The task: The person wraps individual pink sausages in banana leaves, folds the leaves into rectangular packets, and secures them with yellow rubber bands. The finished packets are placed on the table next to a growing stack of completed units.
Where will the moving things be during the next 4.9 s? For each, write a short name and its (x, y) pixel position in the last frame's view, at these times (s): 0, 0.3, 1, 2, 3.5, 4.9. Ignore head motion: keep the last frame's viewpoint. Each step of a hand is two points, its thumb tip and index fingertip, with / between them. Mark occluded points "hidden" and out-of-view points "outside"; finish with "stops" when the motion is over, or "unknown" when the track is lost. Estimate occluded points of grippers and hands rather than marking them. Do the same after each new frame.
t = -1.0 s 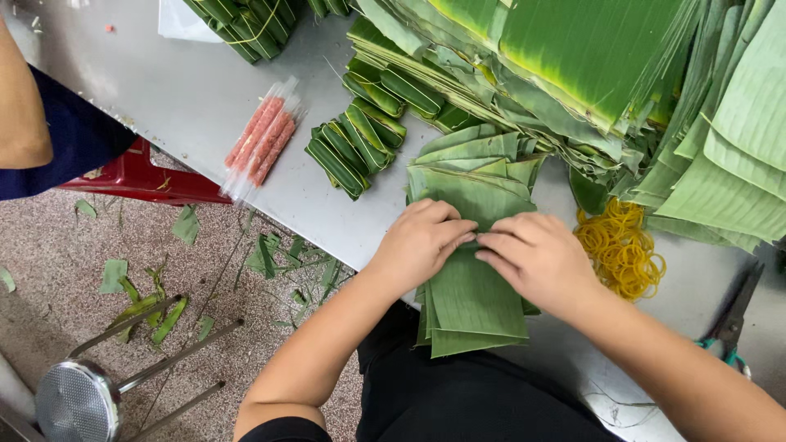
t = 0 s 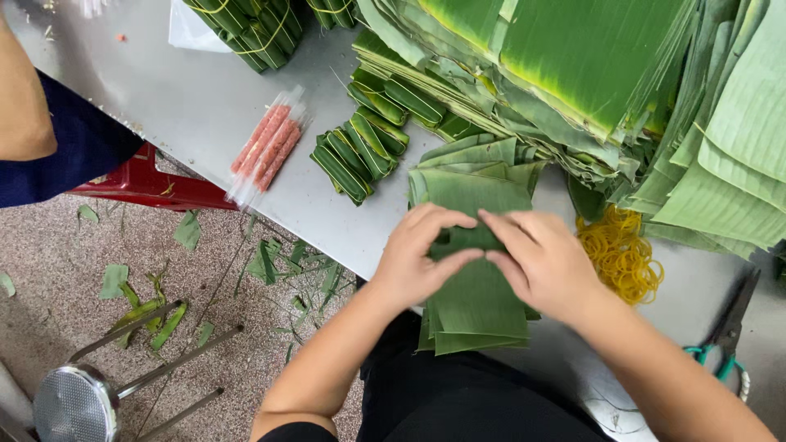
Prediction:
banana leaf sausage packet: (468, 239) (486, 272) (492, 283) hidden (505, 292) (422, 236)
left hand: (474, 256)/(470, 221) (481, 286)/(497, 248) (481, 299)/(482, 231) (481, 291)/(511, 274) (505, 337)/(486, 247) (448, 271)/(396, 194)
right hand: (490, 259)/(486, 215) (508, 269)/(478, 221) (493, 326)/(496, 256) (487, 298)/(481, 285) (590, 241)/(593, 234) (541, 328)/(523, 333)

